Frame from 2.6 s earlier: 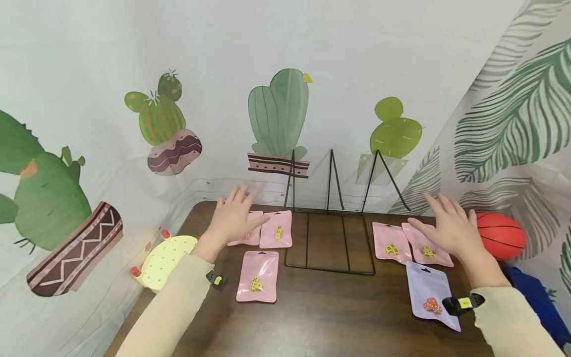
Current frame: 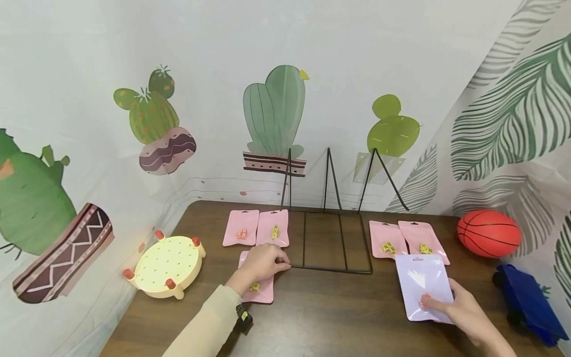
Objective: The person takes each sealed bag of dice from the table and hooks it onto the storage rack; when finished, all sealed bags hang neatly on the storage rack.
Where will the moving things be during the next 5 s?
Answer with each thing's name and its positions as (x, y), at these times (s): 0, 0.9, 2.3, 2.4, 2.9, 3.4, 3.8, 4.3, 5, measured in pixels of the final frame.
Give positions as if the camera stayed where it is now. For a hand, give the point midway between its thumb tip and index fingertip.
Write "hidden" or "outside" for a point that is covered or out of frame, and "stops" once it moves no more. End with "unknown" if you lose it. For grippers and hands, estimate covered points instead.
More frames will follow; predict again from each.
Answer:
purple bag of orange dice: (425, 288) (415, 255) (397, 217) (395, 211) (384, 187) (380, 180) (374, 178) stops
right hand: (431, 287) (424, 261) (407, 224) (405, 219) (390, 196) (386, 193) (399, 205) (420, 228) (432, 245)

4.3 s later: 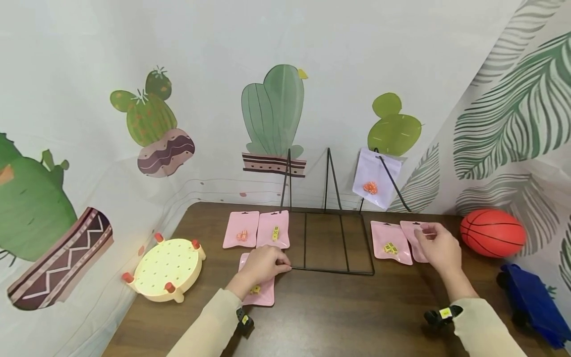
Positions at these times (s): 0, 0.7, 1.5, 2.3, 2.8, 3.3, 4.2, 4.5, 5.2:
pink bag of yellow dice: (418, 242) (426, 242) (436, 252) (437, 252) (441, 247) (436, 242) (419, 243) (412, 238) (395, 209)
right hand: (423, 228) (434, 245) (446, 259) (450, 268) (453, 265) (450, 260) (435, 258) (430, 254) (408, 227)

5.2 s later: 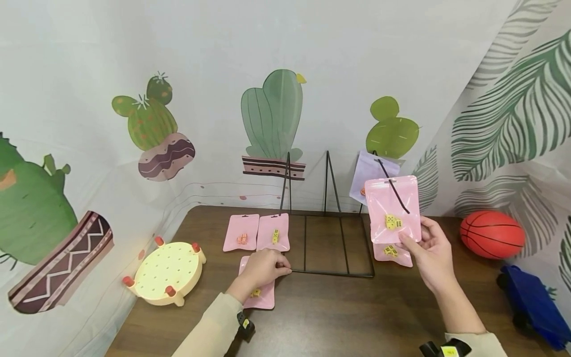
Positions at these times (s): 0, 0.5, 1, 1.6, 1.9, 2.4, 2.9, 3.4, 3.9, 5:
pink bag of yellow dice: (393, 210) (384, 196) stops
pink bag of yellow dice: (392, 252) (392, 252) (392, 252) (392, 252) (390, 243) (391, 244) (399, 252) (406, 259) (403, 265) (363, 260)
right hand: (407, 228) (397, 214) (399, 219) (406, 235) (405, 241) (400, 242) (409, 249) (417, 254) (410, 263) (374, 260)

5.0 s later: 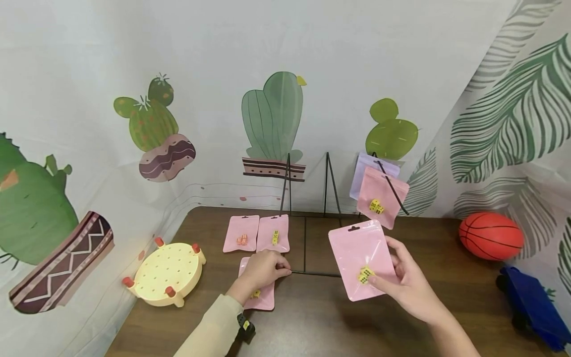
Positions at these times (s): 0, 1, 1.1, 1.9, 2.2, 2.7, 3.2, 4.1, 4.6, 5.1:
pink bag of yellow dice: (363, 260) (345, 235) (344, 232) (335, 199) (332, 188) (330, 182) (326, 179) stops
pink bag of yellow dice: (260, 291) (260, 291) (260, 291) (260, 291) (260, 291) (260, 291) (260, 291) (257, 283) (255, 289) (266, 302)
left hand: (291, 273) (291, 273) (291, 273) (291, 273) (291, 272) (291, 272) (291, 273) (270, 281) (255, 283) (263, 286)
right hand: (374, 261) (356, 241) (356, 239) (342, 208) (340, 198) (337, 195) (341, 216) (362, 268) (364, 279) (364, 280)

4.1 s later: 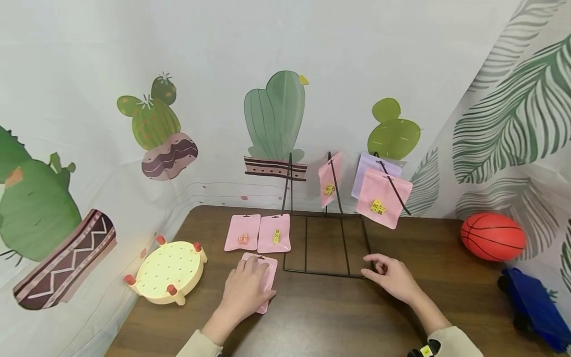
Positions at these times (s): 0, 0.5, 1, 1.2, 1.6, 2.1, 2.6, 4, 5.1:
pink bag of yellow dice: (258, 282) (256, 287) (267, 300) (273, 301) (294, 292) (318, 270) (332, 248) (332, 216) (330, 192)
left hand: (271, 280) (256, 282) (264, 284) (271, 281) (291, 280) (310, 267) (321, 245) (324, 215) (315, 200)
right hand: (364, 268) (365, 279) stops

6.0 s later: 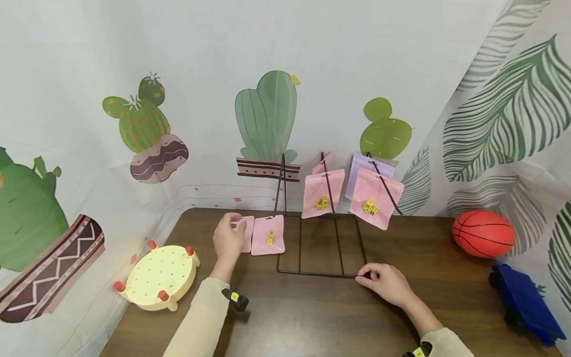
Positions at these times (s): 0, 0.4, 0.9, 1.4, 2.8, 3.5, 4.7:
pink bag of orange dice: (243, 233) (239, 234) (239, 234) (240, 236) (262, 249) (267, 240) (275, 204)
left hand: (243, 220) (231, 228) (229, 230) (229, 233) (246, 250) (250, 242) (263, 209)

